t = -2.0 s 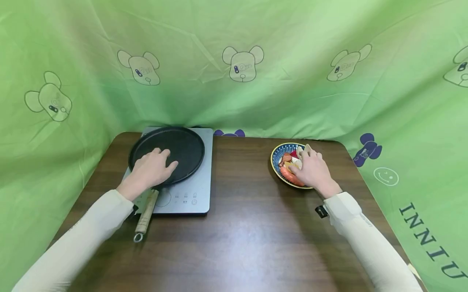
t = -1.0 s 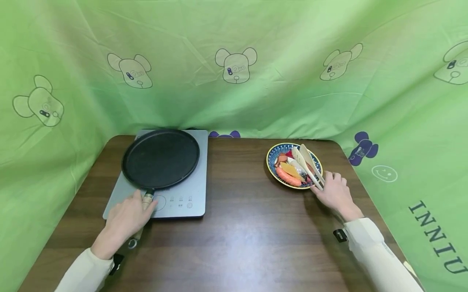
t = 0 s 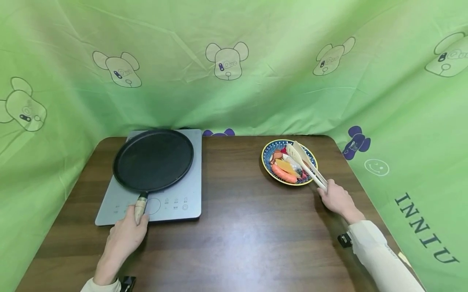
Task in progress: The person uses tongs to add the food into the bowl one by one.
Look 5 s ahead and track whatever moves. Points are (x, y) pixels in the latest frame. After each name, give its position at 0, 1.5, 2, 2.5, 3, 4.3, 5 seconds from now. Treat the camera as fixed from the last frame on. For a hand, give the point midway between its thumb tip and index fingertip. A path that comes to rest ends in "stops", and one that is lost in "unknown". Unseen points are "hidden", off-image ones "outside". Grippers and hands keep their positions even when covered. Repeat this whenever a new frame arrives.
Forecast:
cream kitchen tongs: (310, 170) (311, 179) (303, 178) (300, 174) (303, 174) (308, 178) (303, 177)
flat orange-yellow food slice: (285, 166) (285, 166) (285, 166) (284, 162) (285, 163) (285, 155) (278, 147)

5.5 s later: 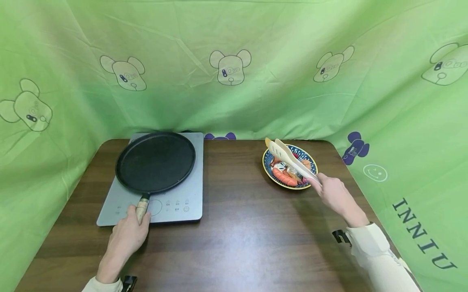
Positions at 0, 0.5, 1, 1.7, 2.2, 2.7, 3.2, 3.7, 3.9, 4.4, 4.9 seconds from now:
cream kitchen tongs: (302, 169) (288, 164) (260, 163) (235, 166) (215, 168) (203, 170) (197, 167) (194, 164) (191, 163) (183, 160) (180, 157)
flat orange-yellow food slice: (271, 145) (256, 139) (227, 143) (201, 146) (180, 151) (168, 155) (162, 152) (161, 152) (158, 151) (152, 150) (151, 149)
right hand: (319, 184) (304, 177) (279, 179) (254, 180) (234, 181) (221, 182) (216, 178) (212, 175) (209, 173) (201, 169) (196, 165)

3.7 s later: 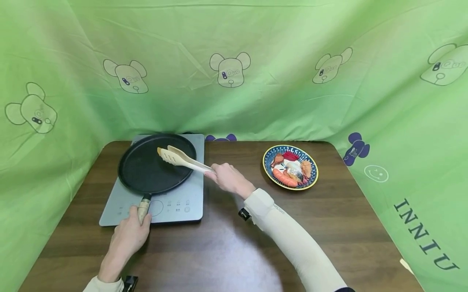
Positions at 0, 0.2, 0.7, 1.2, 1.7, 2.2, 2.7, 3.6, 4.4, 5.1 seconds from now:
cream kitchen tongs: (195, 165) (192, 163) (184, 161) (181, 158) (177, 156) (175, 156) (173, 154) (171, 154) (194, 142) (250, 137)
flat orange-yellow food slice: (162, 152) (159, 152) (154, 151) (152, 150) (150, 150) (149, 149) (148, 148) (149, 152) stops
right hand: (213, 176) (209, 174) (202, 170) (197, 166) (191, 163) (189, 164) (186, 162) (185, 160) (209, 151) (262, 146)

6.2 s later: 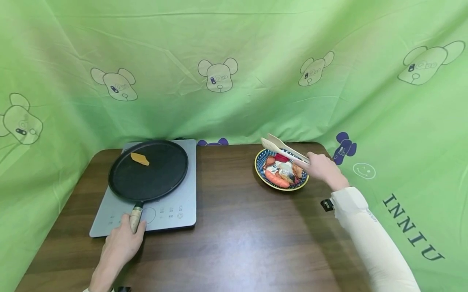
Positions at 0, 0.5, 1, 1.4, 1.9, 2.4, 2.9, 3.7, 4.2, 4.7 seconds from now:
cream kitchen tongs: (295, 156) (309, 163) (311, 168) (311, 170) (310, 171) (310, 171) (311, 170) (315, 162) (312, 162) (301, 159)
white toy squid with pink tentacles: (284, 168) (284, 168) (284, 168) (284, 165) (283, 165) (283, 165) (284, 164) (289, 158) (286, 156) (274, 153)
right hand: (307, 163) (323, 168) (327, 172) (329, 173) (324, 177) (327, 179) (327, 177) (330, 170) (329, 172) (316, 169)

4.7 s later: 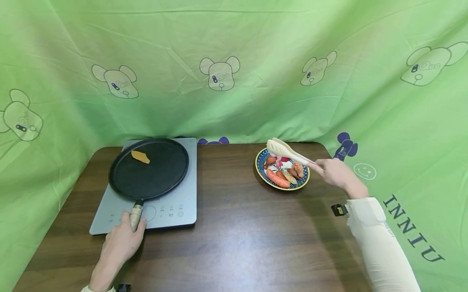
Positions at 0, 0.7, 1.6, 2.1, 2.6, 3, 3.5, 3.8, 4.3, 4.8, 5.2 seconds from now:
cream kitchen tongs: (303, 159) (273, 157) (232, 157) (211, 158) (198, 160) (189, 157) (183, 157) (182, 154) (179, 151) (177, 150) (173, 150)
white toy squid with pink tentacles: (276, 152) (246, 150) (202, 152) (182, 155) (172, 156) (164, 154) (160, 155) (159, 153) (159, 150) (157, 149) (154, 151)
right hand: (318, 169) (289, 168) (247, 166) (227, 167) (214, 168) (205, 166) (198, 165) (196, 161) (193, 157) (189, 156) (186, 156)

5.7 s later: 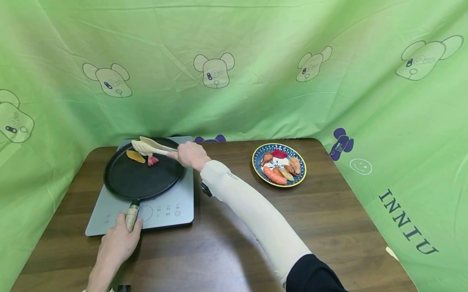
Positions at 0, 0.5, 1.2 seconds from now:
white toy squid with pink tentacles: (146, 152) (144, 152) (152, 142)

